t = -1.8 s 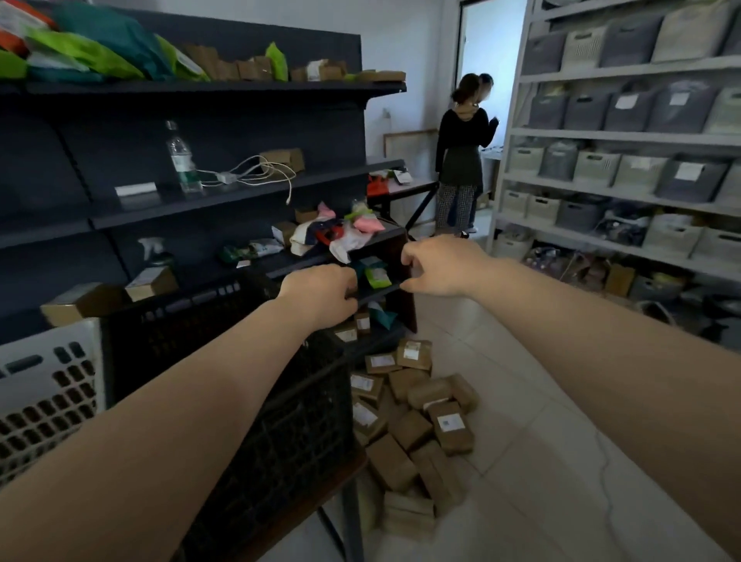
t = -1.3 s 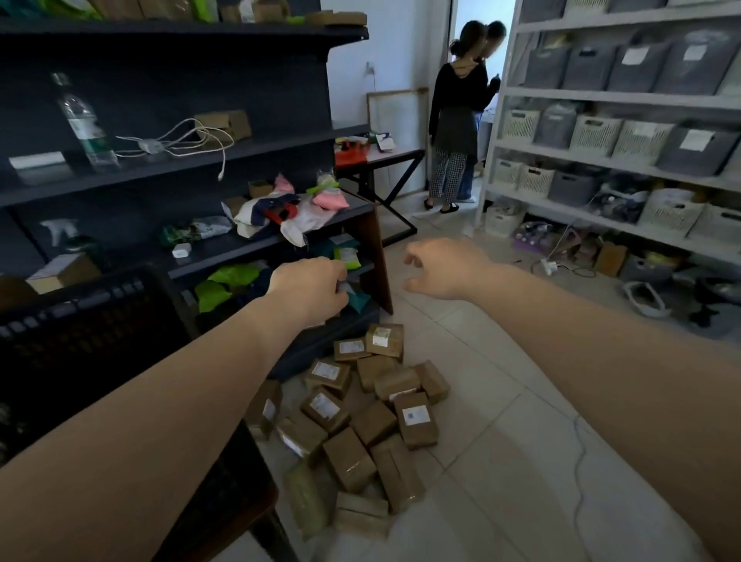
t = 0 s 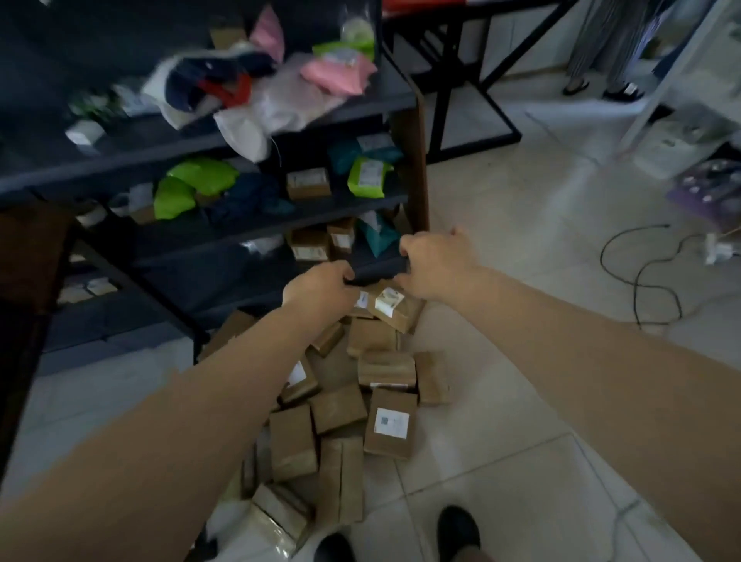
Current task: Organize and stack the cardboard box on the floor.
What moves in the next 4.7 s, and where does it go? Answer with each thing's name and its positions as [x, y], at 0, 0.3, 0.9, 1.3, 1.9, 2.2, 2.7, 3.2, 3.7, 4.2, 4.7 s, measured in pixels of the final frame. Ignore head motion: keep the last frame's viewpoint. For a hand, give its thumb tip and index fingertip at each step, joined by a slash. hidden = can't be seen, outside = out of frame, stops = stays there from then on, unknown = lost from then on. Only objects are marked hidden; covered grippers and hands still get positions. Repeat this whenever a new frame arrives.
cardboard box with QR code label: [391, 424] [391, 424] [391, 424] [392, 428] [393, 414] [391, 407] [393, 402] [394, 410] [393, 411] [392, 405] [392, 404]
left hand: [354, 285]/[350, 274] [365, 356]/[363, 354] [368, 385]/[366, 379] [378, 405]/[374, 400] [375, 383]/[373, 381] [375, 380]/[371, 385] [384, 394]/[370, 388] [376, 381]/[371, 387] [383, 401]/[374, 392] [384, 411]/[372, 394] [400, 398]/[394, 384]
right hand: [392, 270]/[403, 250] [400, 344]/[402, 331] [388, 381]/[388, 370] [399, 401]/[410, 396] [401, 375]/[410, 378] [403, 378]/[411, 381] [396, 393]/[408, 375] [400, 376]/[407, 378] [408, 400]/[414, 388] [401, 407]/[408, 396] [416, 386]/[420, 376]

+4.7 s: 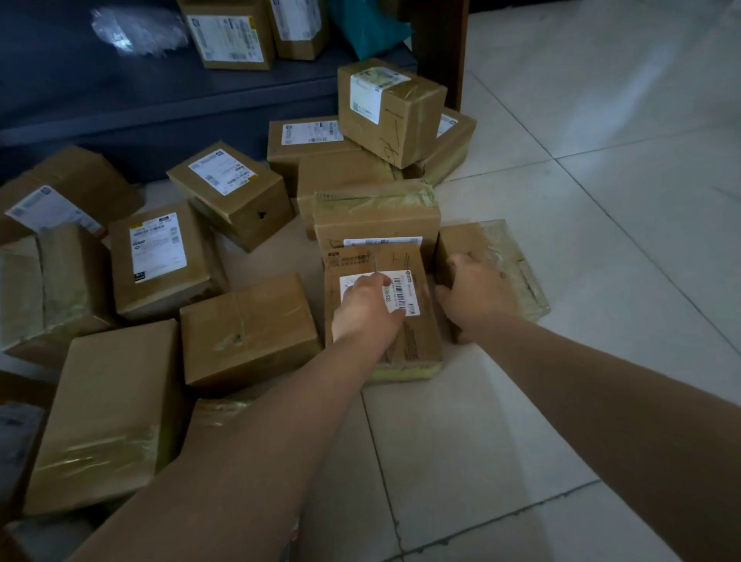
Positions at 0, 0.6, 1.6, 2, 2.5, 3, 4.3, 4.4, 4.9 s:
cardboard box with yellow-taped label: [492, 276] [496, 264] [493, 280] [484, 289] [481, 302] [483, 307] stops
cardboard box marked L5: [376, 217] [376, 217] [376, 217] [376, 217] [376, 217] [373, 188] [341, 271] [343, 300] [351, 330]
left hand: [399, 304]/[386, 274] [463, 312]/[457, 295] [452, 305]/[449, 280] [435, 309]/[430, 286] [423, 305]/[423, 288] [328, 246]/[303, 229] [290, 304]/[307, 314] [287, 313]/[296, 330] [329, 281]/[337, 301]
right hand: [438, 281]/[449, 261] [456, 315]/[498, 259] [450, 315]/[521, 261] [481, 302]/[506, 284] [493, 293]/[510, 272] [403, 242]/[430, 218] [384, 208]/[382, 172] [376, 230]/[384, 197] [429, 249]/[435, 262]

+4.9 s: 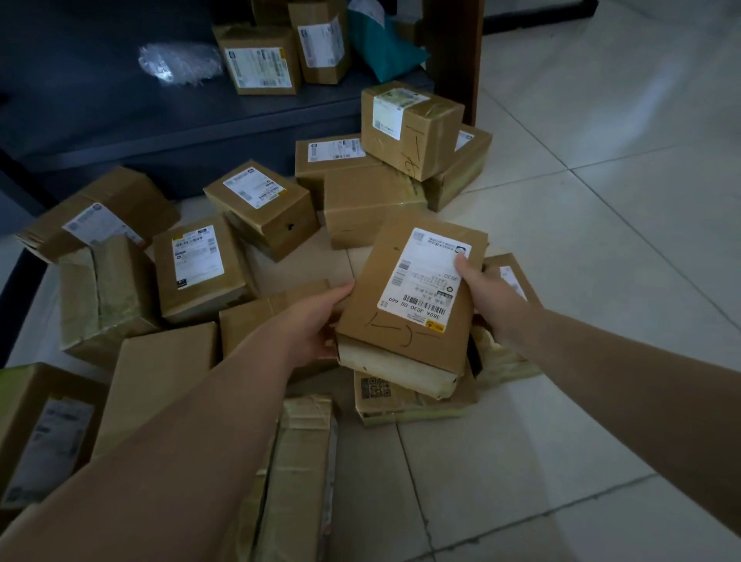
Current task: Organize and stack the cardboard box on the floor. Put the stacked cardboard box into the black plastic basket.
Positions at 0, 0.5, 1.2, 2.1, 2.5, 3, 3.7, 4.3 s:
cardboard box with QR code label: [411, 400] [417, 409] [402, 197] hidden hidden hidden hidden hidden
cardboard box marked L5: [413, 304] [425, 317] [402, 118] hidden hidden hidden hidden hidden
left hand: [361, 284]/[369, 303] [359, 318]/[364, 337] [316, 80]/[322, 142] unknown
right hand: [454, 254]/[459, 267] [459, 303]/[448, 307] [448, 74]/[421, 93] unknown

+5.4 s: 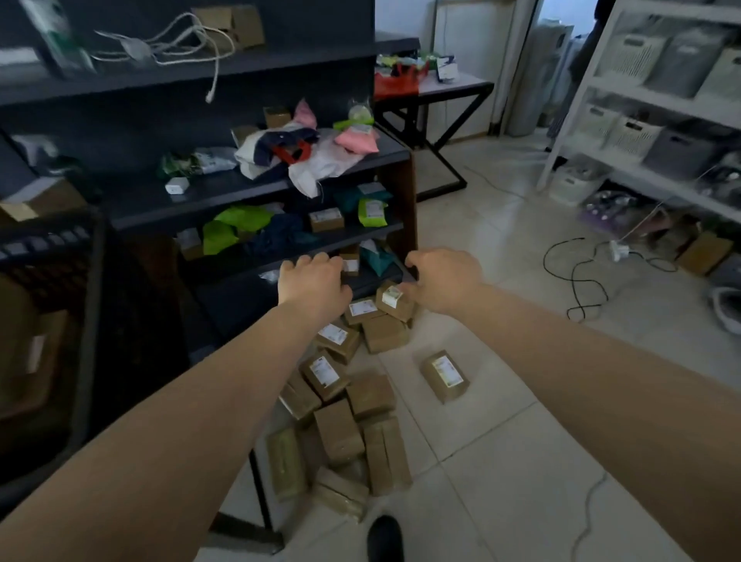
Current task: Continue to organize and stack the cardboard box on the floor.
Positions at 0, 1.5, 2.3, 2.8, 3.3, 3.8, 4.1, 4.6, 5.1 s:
cardboard box with yellow-taped label: [445, 375] [445, 375] [445, 375] [445, 375] [445, 375] [442, 377] [435, 371] [425, 364] [425, 364]
cardboard box with torn label: [370, 394] [373, 397] [388, 381] [395, 382] stops
long taped cardboard box with blue sticker: [386, 454] [386, 454] [386, 454] [386, 454] [386, 454] [386, 454] [386, 454] [391, 460] [393, 438]
left hand: [346, 281]/[338, 261] [359, 392]/[350, 387] [376, 388]/[355, 385] [375, 397]/[374, 393] [377, 395]/[368, 387] [398, 381]/[391, 375] [390, 410]/[383, 398] [378, 435]/[371, 416] [379, 414]/[366, 401]
right hand: [394, 278]/[406, 258] [376, 381]/[379, 374] [394, 375]/[397, 359] [403, 377]/[403, 364] [404, 379]/[399, 377] [430, 384]/[427, 358] [428, 374]/[416, 358] [393, 433]/[389, 414] [393, 405]/[394, 398]

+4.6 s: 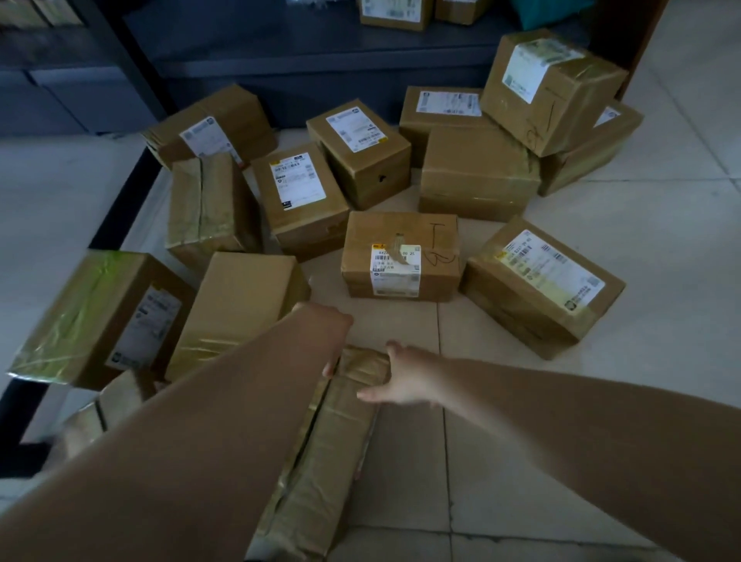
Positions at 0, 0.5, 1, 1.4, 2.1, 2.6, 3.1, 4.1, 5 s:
long taped cardboard box with blue sticker: [324, 452] [359, 402] [395, 361] [398, 311] [394, 309] [417, 298] stops
wide cardboard box with yellow-taped end: [237, 313] [237, 313] [237, 313] [237, 313] [237, 313] [237, 313] [246, 312] [249, 304] [245, 280]
left hand: [326, 373]/[341, 325] [354, 327]/[345, 287] [387, 349]/[360, 302] [399, 281]/[350, 273] [375, 288]/[370, 284] [288, 273]/[284, 260] [228, 306]/[223, 306] [235, 291]/[249, 280] [261, 300]/[225, 299]
right hand: [357, 393]/[385, 343] [403, 326]/[419, 313] [428, 322]/[413, 339] [419, 270]/[405, 271] [397, 289]/[405, 260] [296, 315]/[299, 260] [269, 330]/[295, 302] [298, 285]/[309, 280] [278, 273]/[288, 245]

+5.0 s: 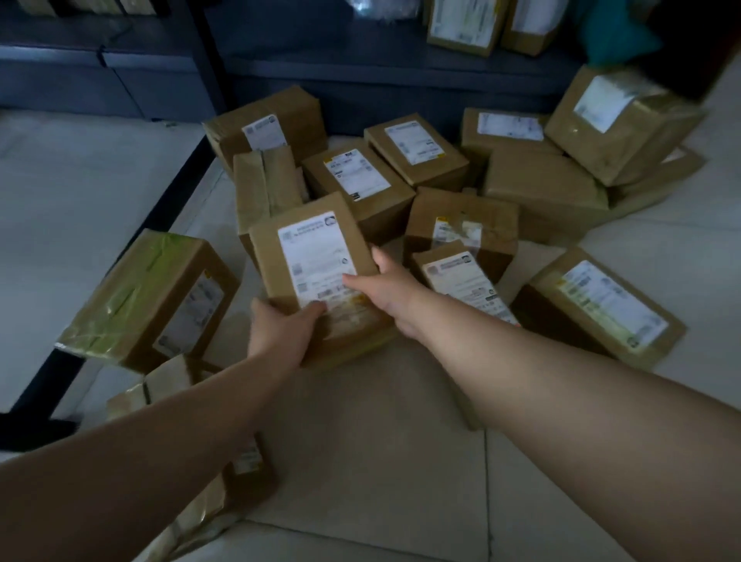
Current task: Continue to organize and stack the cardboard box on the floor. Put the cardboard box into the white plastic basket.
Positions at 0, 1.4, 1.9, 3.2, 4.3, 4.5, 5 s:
cardboard box with yellow-taped label: [600, 313] [592, 370] [644, 257] hidden hidden hidden hidden
wide cardboard box with yellow-taped end: [322, 278] [630, 277] outside hidden hidden hidden hidden
left hand: [320, 301]/[281, 296] [572, 263]/[595, 305] [703, 3]/[640, 127] unknown
right hand: [341, 275]/[350, 249] [666, 282]/[662, 313] outside unknown

